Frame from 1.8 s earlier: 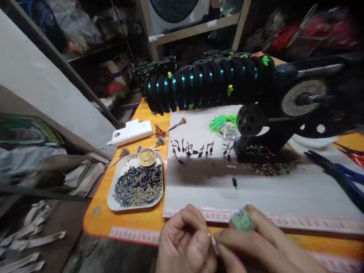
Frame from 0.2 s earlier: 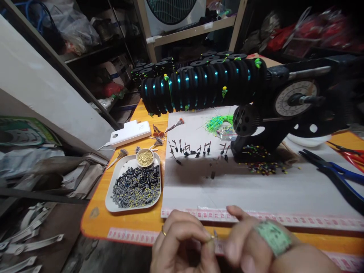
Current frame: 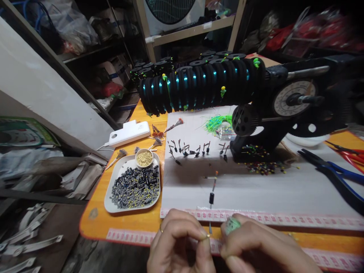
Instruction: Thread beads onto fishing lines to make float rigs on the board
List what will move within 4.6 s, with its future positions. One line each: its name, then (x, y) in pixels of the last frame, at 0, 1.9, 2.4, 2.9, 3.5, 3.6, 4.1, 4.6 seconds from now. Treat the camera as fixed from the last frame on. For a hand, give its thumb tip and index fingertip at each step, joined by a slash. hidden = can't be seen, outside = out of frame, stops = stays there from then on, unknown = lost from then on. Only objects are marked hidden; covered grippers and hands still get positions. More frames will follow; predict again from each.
fishing line rig with black sinker and beads: hidden hidden (238, 193) (242, 199) (226, 196) (224, 196) (224, 193) (217, 193)

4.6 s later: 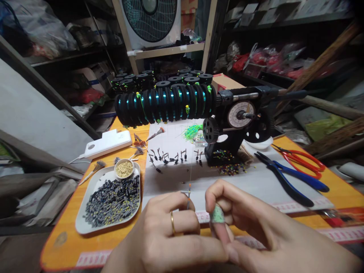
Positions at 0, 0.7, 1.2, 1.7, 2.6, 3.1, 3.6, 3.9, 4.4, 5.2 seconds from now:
fishing line rig with black sinker and beads: (189, 197) (188, 185) (189, 191) (179, 196) (187, 194) (186, 196) (189, 196) (187, 195) (185, 193) (187, 200)
left hand: (226, 245)/(230, 248) (224, 229)/(221, 214) (197, 218)/(209, 228) (184, 220)/(198, 227) (194, 211)/(206, 216) (192, 208)/(203, 214) (193, 209)/(206, 212) (192, 209)/(205, 213) (191, 206)/(200, 208) (182, 215)/(203, 214)
right hand: (214, 244)/(207, 222) (228, 220)/(216, 208) (220, 211)/(223, 200) unknown

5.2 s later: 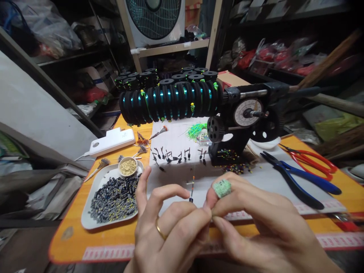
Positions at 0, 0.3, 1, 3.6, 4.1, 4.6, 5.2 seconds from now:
fishing line rig with black sinker and beads: (191, 199) (192, 191) (189, 198) (192, 194) (195, 195) (207, 188) (205, 188)
left hand: (186, 214)/(207, 213) (191, 210)/(200, 216) (189, 216)/(200, 218) unknown
right hand: (215, 212)/(211, 225) (213, 207)/(205, 219) (203, 211)/(201, 215) (206, 222)/(205, 220) (216, 224)/(210, 221) (220, 219)/(218, 230) (220, 220)/(212, 217)

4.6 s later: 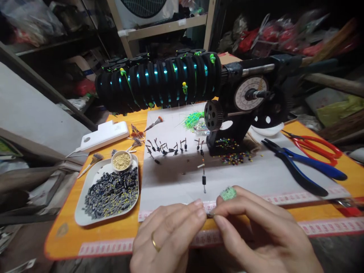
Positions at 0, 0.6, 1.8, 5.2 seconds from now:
left hand: (190, 219)/(202, 211) (193, 205)/(198, 211) (186, 204)/(193, 211) unknown
right hand: (217, 212)/(215, 224) (218, 211)/(209, 209) (231, 212)/(222, 203) unknown

